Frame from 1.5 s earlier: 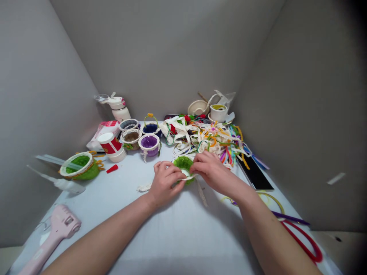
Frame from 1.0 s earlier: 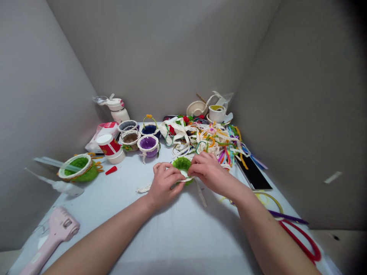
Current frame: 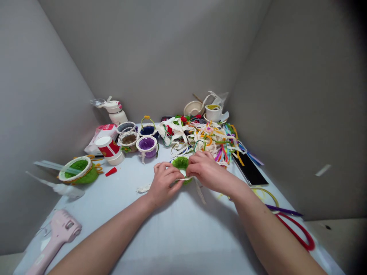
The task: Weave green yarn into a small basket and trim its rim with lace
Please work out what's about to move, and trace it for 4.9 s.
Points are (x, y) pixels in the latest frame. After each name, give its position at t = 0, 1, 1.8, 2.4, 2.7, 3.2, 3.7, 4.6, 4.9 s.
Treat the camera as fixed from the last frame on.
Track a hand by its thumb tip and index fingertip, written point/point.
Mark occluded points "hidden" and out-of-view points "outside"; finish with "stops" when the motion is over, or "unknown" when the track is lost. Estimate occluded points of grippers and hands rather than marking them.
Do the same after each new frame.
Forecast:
white lace strip: (186, 179) (184, 177) (182, 175) (184, 175) (184, 175) (184, 175) (185, 176) (180, 177) (177, 175)
needle with white thread: hidden hidden hidden (181, 185) (182, 195) (181, 210) hidden hidden hidden
left hand: (182, 179)/(184, 179) (181, 176)/(182, 177) (180, 175)/(181, 176) (181, 176)/(181, 176) (181, 176)/(181, 176) (181, 176)/(181, 176) (183, 179)/(185, 176) (176, 180)/(177, 167) (169, 172)/(168, 175)
right hand: (189, 171)/(190, 179) (186, 169)/(179, 172) (185, 180)/(181, 181) (179, 208)/(174, 214) (184, 220)/(184, 227) (175, 269)/outside (195, 221)/(194, 225) (197, 192)/(195, 187) (183, 181)/(181, 174)

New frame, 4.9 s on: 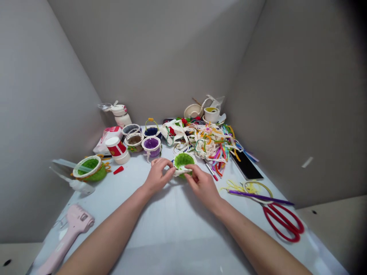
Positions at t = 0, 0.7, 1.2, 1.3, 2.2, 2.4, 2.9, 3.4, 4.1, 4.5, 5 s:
white lace strip: (181, 170) (182, 169) (183, 171) (184, 171) (183, 170) (182, 171) (183, 170) (186, 170) (188, 171) stops
left hand: (174, 167)/(173, 170) (173, 168)/(180, 169) (176, 169)/(180, 170) (176, 169)/(180, 171) (179, 168)/(179, 166) (179, 168)/(180, 169) (178, 166)/(179, 167) (183, 173)/(184, 172) (183, 172)/(187, 171) (187, 174)/(188, 170) (187, 169)/(187, 169)
right hand: (187, 175)/(185, 169) (187, 174)/(185, 172) (191, 174)/(188, 174) (191, 174)/(188, 174) (189, 176)/(186, 174) (188, 176)/(185, 174) (188, 175)/(186, 174) (188, 175)/(186, 174) (190, 175)/(191, 168) (191, 173)/(189, 173) (197, 173)/(195, 166)

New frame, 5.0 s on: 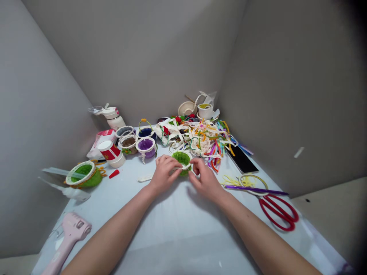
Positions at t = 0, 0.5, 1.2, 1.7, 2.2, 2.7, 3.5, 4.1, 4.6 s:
white lace strip: (185, 167) (180, 158) (180, 154) (180, 154) (180, 155) (183, 159) (187, 167) stops
left hand: (181, 168)/(182, 168) (175, 160)/(176, 161) (174, 156)/(174, 156) (174, 156)/(175, 156) (175, 156)/(176, 157) (179, 161)/(179, 162) (185, 169)/(185, 170) stops
right hand: (191, 171)/(189, 164) (197, 175)/(194, 170) (189, 154)/(186, 156) (188, 155)/(185, 157) (188, 155)/(184, 157) (188, 163)/(186, 165) (193, 170)/(191, 173) stops

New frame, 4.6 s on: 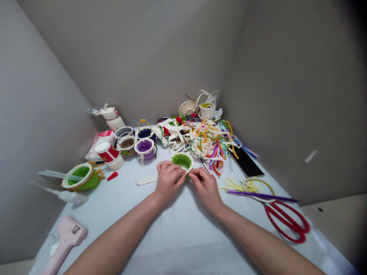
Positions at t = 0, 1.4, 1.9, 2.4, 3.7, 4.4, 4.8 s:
needle with white thread: (190, 174) hidden (183, 150) (199, 129) (188, 155) hidden hidden
right hand: (191, 174)/(190, 177) (182, 160)/(181, 164) (180, 140)/(182, 144) (202, 120)/(205, 124) (195, 156)/(189, 159) (187, 162)/(187, 167) (187, 162)/(187, 167)

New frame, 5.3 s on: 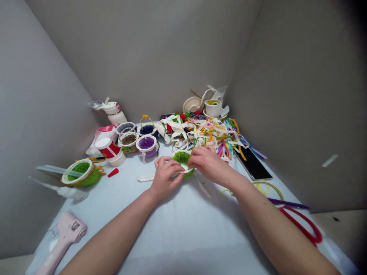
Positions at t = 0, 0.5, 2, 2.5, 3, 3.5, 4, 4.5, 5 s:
white lace strip: (187, 171) (187, 171) (182, 167) (185, 167) (187, 167) (190, 166) (192, 163) (194, 168) (190, 168)
needle with white thread: hidden hidden hidden (181, 186) (186, 186) (190, 186) (193, 186) (193, 190) (194, 193)
left hand: (183, 171)/(183, 172) (184, 171)/(184, 172) (180, 167)/(181, 168) (181, 167)/(181, 168) (182, 171)/(185, 165) (189, 168)/(187, 168) (191, 164)/(190, 166) (194, 168)/(194, 169) (185, 170)/(186, 170)
right hand: (190, 162)/(190, 168) (188, 161)/(190, 169) (178, 184)/(178, 188) (178, 216)/(178, 224) (191, 195)/(193, 199) (189, 198)/(190, 201) (195, 190)/(198, 191) (201, 173)/(203, 173) (198, 172)/(197, 171)

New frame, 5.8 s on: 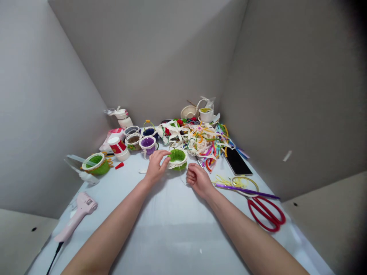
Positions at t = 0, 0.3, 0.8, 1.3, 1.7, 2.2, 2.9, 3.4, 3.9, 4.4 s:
left hand: (169, 158)/(171, 155) (164, 160)/(166, 163) (168, 160)/(167, 159) (175, 163)/(175, 166) (174, 163)/(174, 165) (172, 161)/(173, 164) (178, 165)/(178, 163) (179, 166)/(179, 166) (180, 167)/(180, 165) (173, 159)/(173, 159)
right hand: (189, 167)/(192, 168) (191, 168)/(189, 166) (188, 170)/(185, 169) (187, 170)/(187, 166) (183, 167)/(181, 165) (179, 167)/(177, 165) (180, 167)/(178, 164) (181, 168)/(181, 162) (183, 166)/(181, 165) (189, 161)/(187, 155)

